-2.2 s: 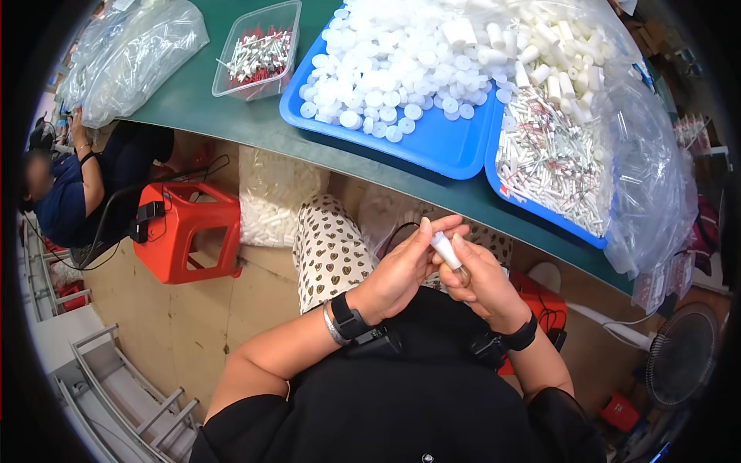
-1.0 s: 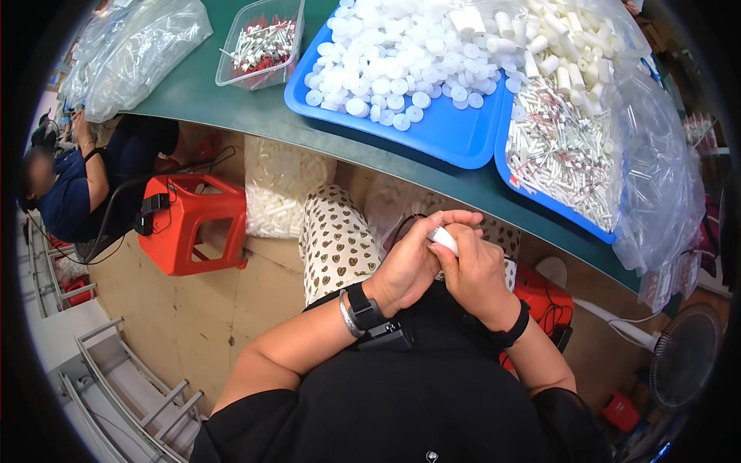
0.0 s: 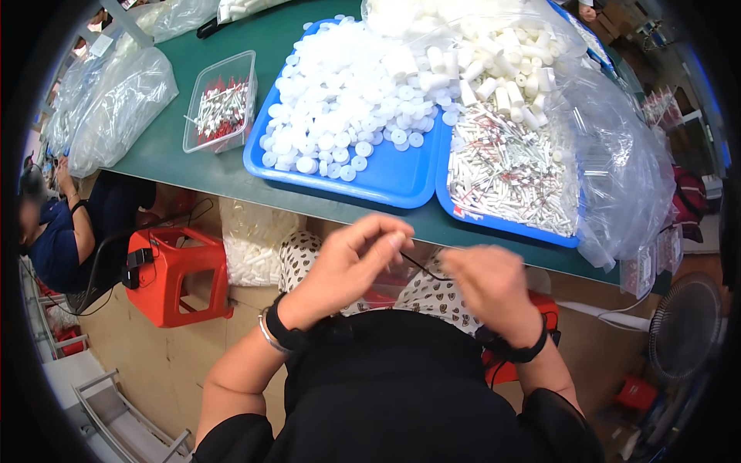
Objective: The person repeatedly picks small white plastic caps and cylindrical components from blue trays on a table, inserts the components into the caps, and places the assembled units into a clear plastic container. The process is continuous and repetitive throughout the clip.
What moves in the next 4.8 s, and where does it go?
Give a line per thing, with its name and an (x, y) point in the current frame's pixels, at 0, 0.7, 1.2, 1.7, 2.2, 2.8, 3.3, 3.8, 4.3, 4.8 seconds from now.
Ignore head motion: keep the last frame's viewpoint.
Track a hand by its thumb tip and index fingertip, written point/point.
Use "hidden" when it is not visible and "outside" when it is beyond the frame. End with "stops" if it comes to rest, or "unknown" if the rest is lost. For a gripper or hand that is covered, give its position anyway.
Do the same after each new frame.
translucent round cap: hidden (407, 139) (418, 236) (412, 235) (430, 246) (425, 245) (420, 237) (408, 231) (401, 224) (410, 229)
thin white wired stem: hidden (504, 174) (447, 243) (446, 245) (441, 248) (431, 245) (439, 257) (433, 241) stops
left hand: (397, 239)/(408, 234) (406, 154)/(410, 136) (400, 227)/(425, 222) (397, 226)/(418, 219) (422, 243)/(439, 235) (418, 240)/(440, 242) (407, 231)/(429, 228) (399, 228)/(415, 214) (391, 221)/(407, 204) (403, 231)/(414, 210)
right hand: (450, 268)/(449, 261) (506, 184)/(508, 171) (458, 251)/(465, 245) (458, 253)/(465, 246) (453, 256)/(458, 249) (452, 263)/(443, 245) (461, 190)/(462, 179) (476, 214)/(474, 209) (457, 252)/(459, 236) (457, 248)/(454, 236)

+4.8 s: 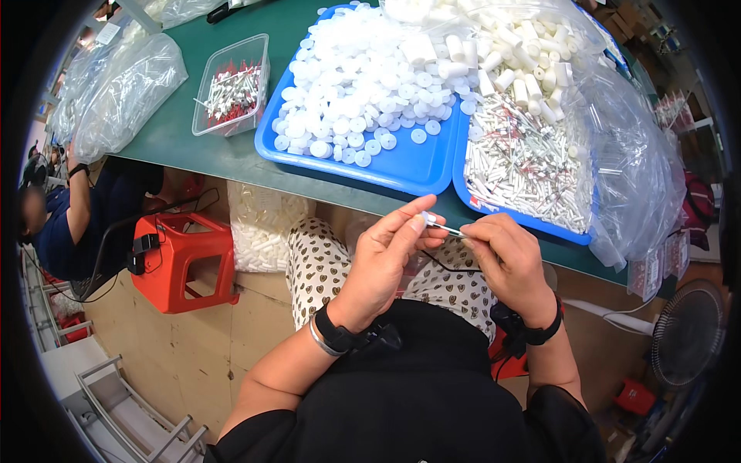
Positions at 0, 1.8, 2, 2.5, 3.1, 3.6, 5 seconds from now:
translucent round cap: (425, 218) (447, 225) (442, 229) (429, 236) (414, 244) (401, 237) hidden
thin white wired stem: (446, 228) (464, 236) (459, 240) (452, 256) (443, 274) (442, 251) hidden
white foam cylinder: hidden (471, 233) (461, 240) (446, 248) (436, 264) (427, 245) (412, 260)
left hand: (418, 220)/(429, 199) (433, 213)/(456, 206) (431, 219)/(451, 210) (428, 237)/(446, 222) (424, 245)/(437, 244) (415, 231)/(428, 238) (400, 237)/(430, 225)
right hand: (472, 239)/(470, 227) (462, 247)/(479, 239) (450, 257)/(470, 248) (460, 242)/(453, 247) (600, 189)/(605, 182) (496, 252)/(500, 228) (408, 266)/(413, 246)

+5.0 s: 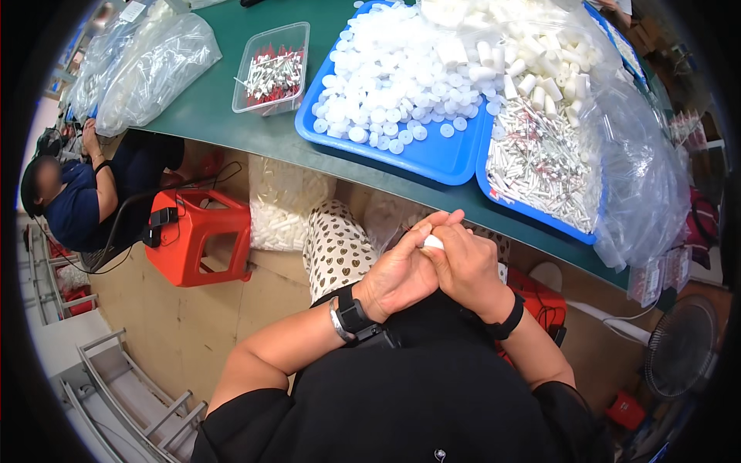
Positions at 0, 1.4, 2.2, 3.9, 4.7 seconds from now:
translucent round cap: hidden hidden hidden (452, 134) (444, 207)
thin white wired stem: hidden hidden hidden (535, 146) (470, 224)
left hand: (425, 220)/(451, 212) (410, 217)/(440, 222) (411, 230)/(440, 230) (459, 144)/(458, 131) (434, 194)/(452, 198)
right hand: (430, 248)/(436, 229) (434, 237)/(417, 255) (421, 244)/(415, 248) (528, 161)/(537, 151) (484, 233)/(487, 227)

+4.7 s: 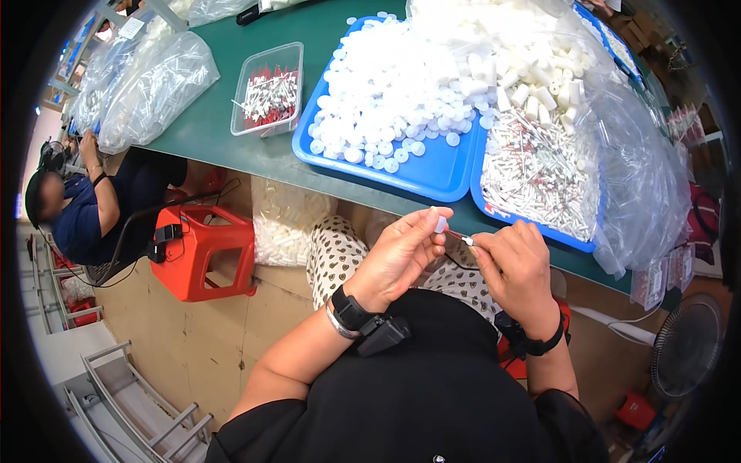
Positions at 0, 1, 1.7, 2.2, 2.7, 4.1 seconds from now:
translucent round cap: (440, 223) (437, 222) (431, 212) (445, 220) (448, 228) (457, 232)
thin white wired stem: (465, 240) (458, 238) (458, 226) (463, 230) (454, 233) (482, 246)
left hand: (430, 211)/(448, 214) (429, 219)/(445, 215) (424, 208)/(440, 199) (440, 218)/(450, 208) (440, 224)/(455, 219) (450, 228)/(463, 221)
right hand: (479, 248)/(482, 242) (495, 204)/(496, 199) (484, 239)/(490, 232) (476, 241)/(481, 236) (457, 243)/(459, 242) (469, 256)/(478, 243)

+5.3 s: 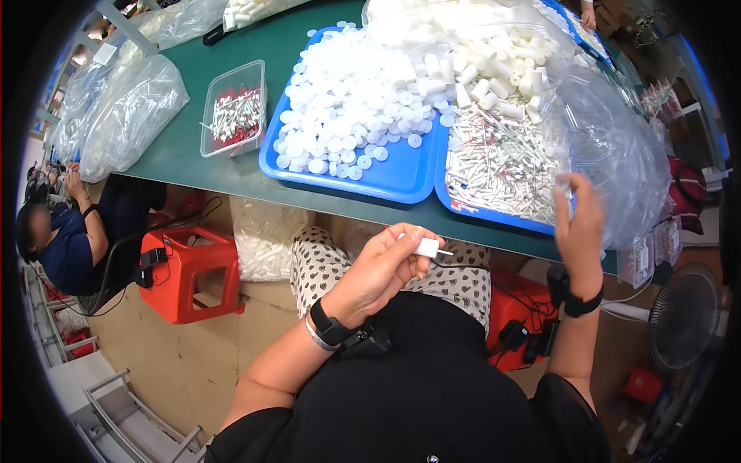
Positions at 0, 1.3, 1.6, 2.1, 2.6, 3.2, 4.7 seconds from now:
white foam cylinder: (427, 247) (425, 250) (414, 263) (413, 256) (412, 252) (403, 268) hidden
left hand: (418, 229)/(435, 242) (408, 234)/(436, 218) (407, 245)/(428, 225) (394, 231)/(428, 222) (385, 235)/(422, 225) (394, 253)/(419, 258) (422, 158)/(416, 140)
right hand: (554, 197)/(559, 184) (424, 260)/(426, 240) (414, 268)/(413, 252) (409, 263)/(411, 247) (404, 257)/(405, 250) (402, 270)/(407, 271) (498, 170)/(503, 163)

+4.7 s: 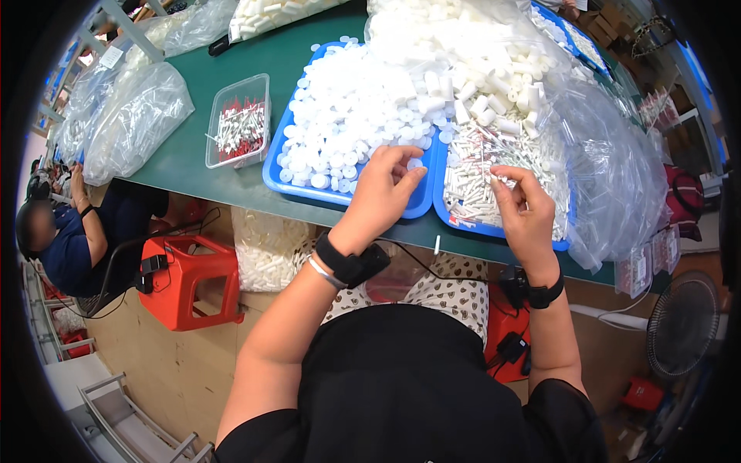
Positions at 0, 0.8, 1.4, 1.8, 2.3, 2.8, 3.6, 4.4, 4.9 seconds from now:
translucent round cap: (415, 166) (393, 254) (400, 255) (404, 255) (406, 257) (417, 262) (288, 240) (396, 260) (406, 253)
thin white wired stem: (496, 176) (430, 268) (431, 263) (430, 265) (431, 266) (423, 264) (310, 247) (418, 274) (428, 266)
left hand: (421, 174)/(415, 157) (383, 251)/(400, 242) (394, 256)/(408, 245) (395, 253)/(408, 244) (400, 256)/(410, 247) (410, 263)/(427, 258) (271, 235)/(297, 230) (388, 254)/(401, 251) (402, 251)/(412, 248)
right hand: (494, 186)/(499, 179) (438, 276)/(444, 272) (440, 271)/(445, 269) (441, 269)/(446, 268) (442, 270)/(445, 267) (427, 265)/(427, 268) (454, 199)/(459, 201) (453, 283)/(455, 274) (446, 282)/(450, 276)

